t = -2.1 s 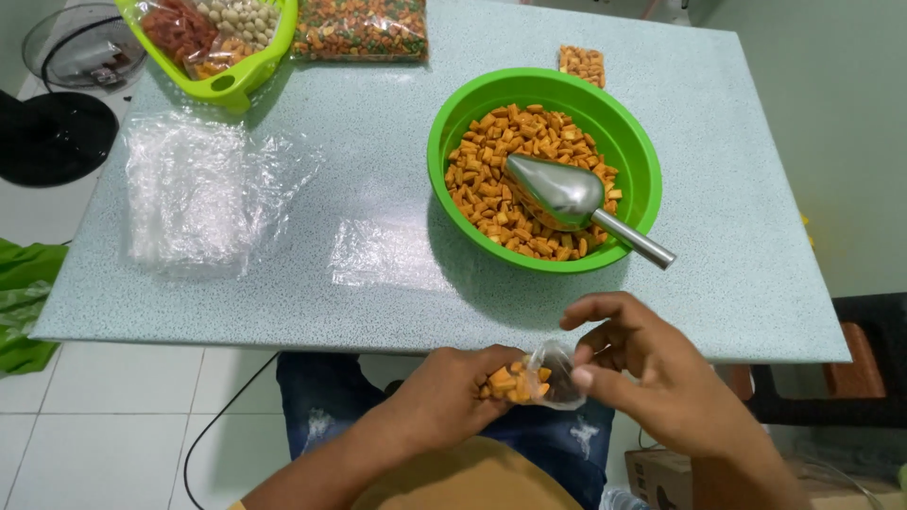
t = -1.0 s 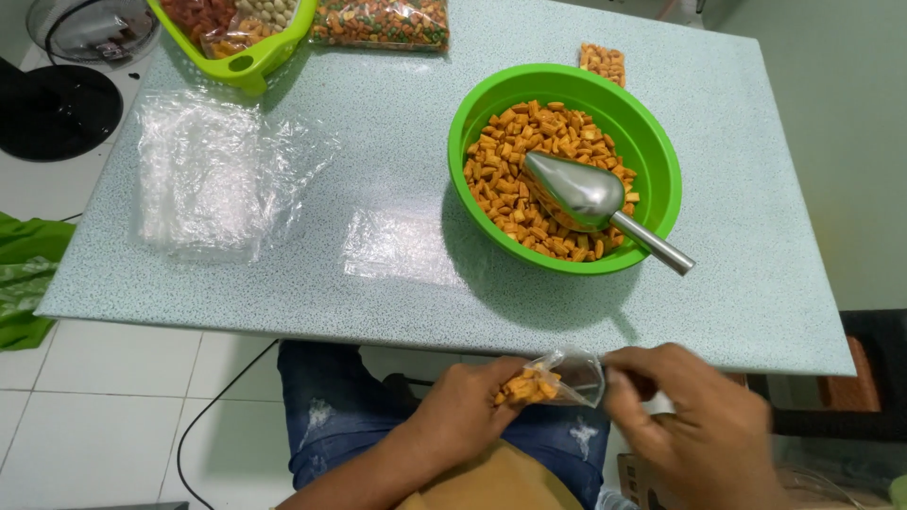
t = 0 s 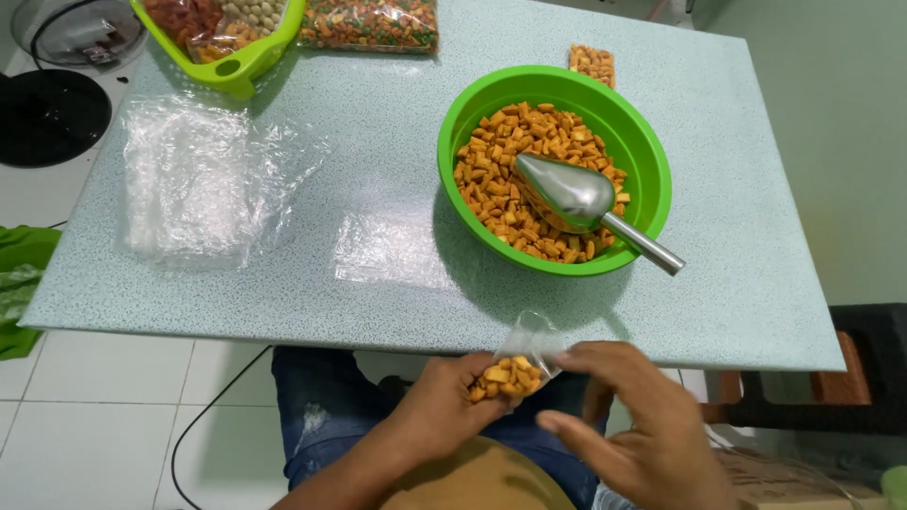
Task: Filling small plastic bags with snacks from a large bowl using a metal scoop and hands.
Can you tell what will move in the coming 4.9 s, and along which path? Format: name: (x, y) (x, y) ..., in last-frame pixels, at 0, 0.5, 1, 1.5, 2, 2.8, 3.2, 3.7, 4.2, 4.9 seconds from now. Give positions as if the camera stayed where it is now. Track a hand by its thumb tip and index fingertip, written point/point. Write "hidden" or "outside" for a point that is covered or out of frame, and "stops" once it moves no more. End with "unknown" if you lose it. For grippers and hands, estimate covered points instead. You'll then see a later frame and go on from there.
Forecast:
small clear plastic bag of orange snacks: (513, 373) (532, 380) (529, 392) (531, 412) (513, 381) (521, 411) (525, 422) (522, 409) (509, 394) (511, 398)
left hand: (514, 402)/(515, 380) (516, 400)/(526, 364) (500, 403)/(516, 364) (512, 423)/(533, 394) (503, 402)/(509, 370) (509, 426)/(520, 399) (539, 462)/(518, 424) (533, 440)/(530, 401) (525, 423)/(515, 388) (529, 428)/(522, 387)
right hand: (542, 425)/(557, 358) (597, 389)/(589, 378) (579, 381)/(573, 385) (569, 402)/(544, 410) (527, 416)/(544, 362) (562, 399)/(519, 361) (524, 400)/(536, 395) (557, 381)/(542, 338) (547, 428)/(530, 377) (524, 369)/(537, 368)

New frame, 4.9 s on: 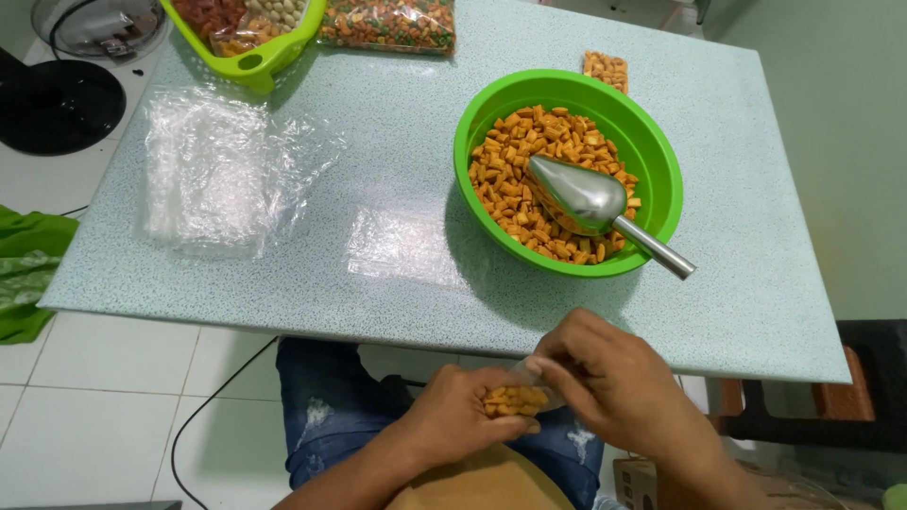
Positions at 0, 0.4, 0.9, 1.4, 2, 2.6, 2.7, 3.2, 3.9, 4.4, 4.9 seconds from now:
small clear plastic bag of orange snacks: (517, 395) (530, 364) (546, 301) (555, 258) (566, 250) (566, 263) (567, 261) (565, 254) (575, 269) (571, 274) (564, 280)
left hand: (534, 427)/(528, 386) (554, 397)/(519, 379) (574, 344)/(563, 317) (575, 296)/(573, 252) (570, 305)/(576, 256) (571, 285)/(582, 267) (556, 274)/(578, 263) (577, 308)/(584, 273) (592, 322)/(591, 271) (590, 311)/(598, 276) (574, 315)/(582, 287)
right hand: (533, 366)/(545, 366) (539, 359)/(545, 287) (566, 264)/(578, 238) (614, 214)/(603, 208) (630, 184)/(609, 185) (642, 197)/(620, 192) (639, 197)/(619, 191) (635, 191)/(611, 189) (644, 219)/(630, 205) (631, 197)/(646, 123) (666, 166)/(692, 178)

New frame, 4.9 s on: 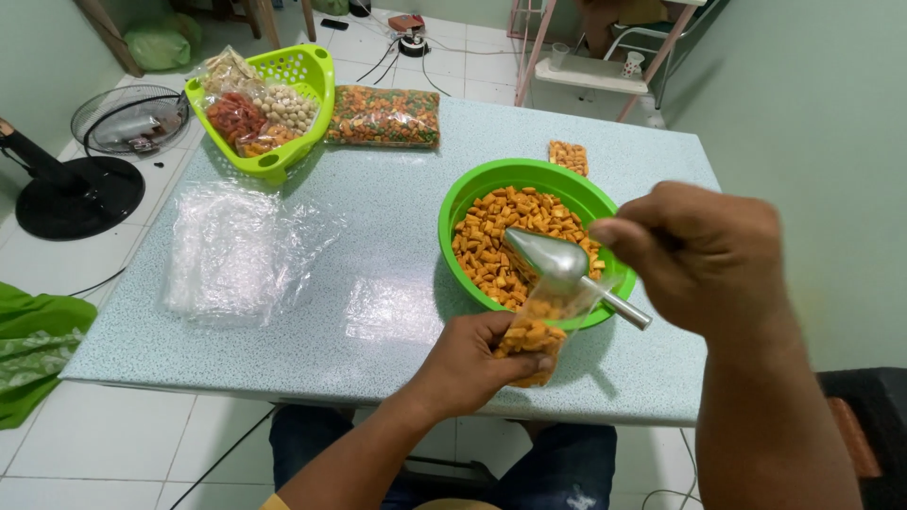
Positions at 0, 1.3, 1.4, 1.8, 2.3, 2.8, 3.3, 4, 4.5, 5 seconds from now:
small clear plastic bag of orange snacks: (537, 333) (526, 334) (524, 336) (512, 340) (506, 338) (520, 328) (521, 320) (531, 318) (532, 320) (541, 331)
green bowl of snacks with metal scoop: (537, 245) (537, 245) (537, 245) (534, 231) (467, 198) stops
left hand: (547, 363)/(554, 338) (537, 369)/(542, 337) (535, 370)/(542, 337) (520, 370)/(523, 340) (516, 368)/(517, 339) (536, 354)/(533, 327) (536, 339)/(534, 314) (533, 319)/(530, 301) (536, 331)/(532, 304) (527, 314)/(532, 305)
right hand: (595, 237)/(617, 244) (628, 268)/(635, 281) (638, 308)/(632, 318) (574, 287)/(573, 299) (528, 245)/(519, 248) (554, 317)/(541, 308) (547, 309)/(535, 304) (528, 357)/(530, 317) (554, 313)/(552, 308) (567, 319)/(565, 315)

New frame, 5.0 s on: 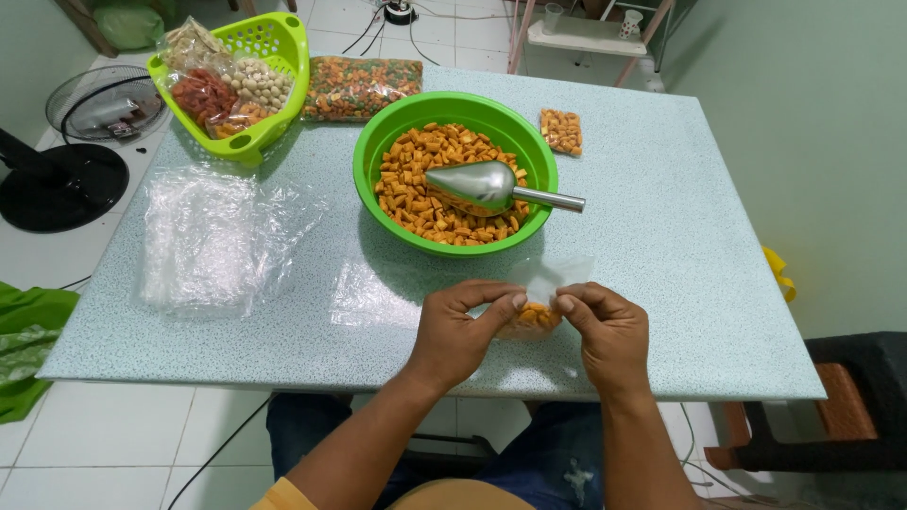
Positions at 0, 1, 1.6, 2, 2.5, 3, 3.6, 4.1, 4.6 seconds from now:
small clear plastic bag of orange snacks: (534, 313) (539, 327) (535, 337) (536, 336) (536, 327) (539, 321) stops
left hand: (518, 296)/(523, 286) (529, 306)/(513, 271) (538, 358)/(537, 315) (532, 356)/(538, 320) (535, 344)/(538, 319) (546, 307)/(540, 305) (544, 293)/(538, 283) (548, 291)/(543, 282) (530, 288)/(531, 295)
right hand: (561, 299)/(559, 295) (571, 311)/(562, 299) (571, 319)/(558, 310) (541, 368)/(551, 313) (566, 313)/(555, 311) (534, 337)/(540, 319) (552, 311)/(541, 300) (553, 283)/(545, 302) (560, 294)/(552, 312)

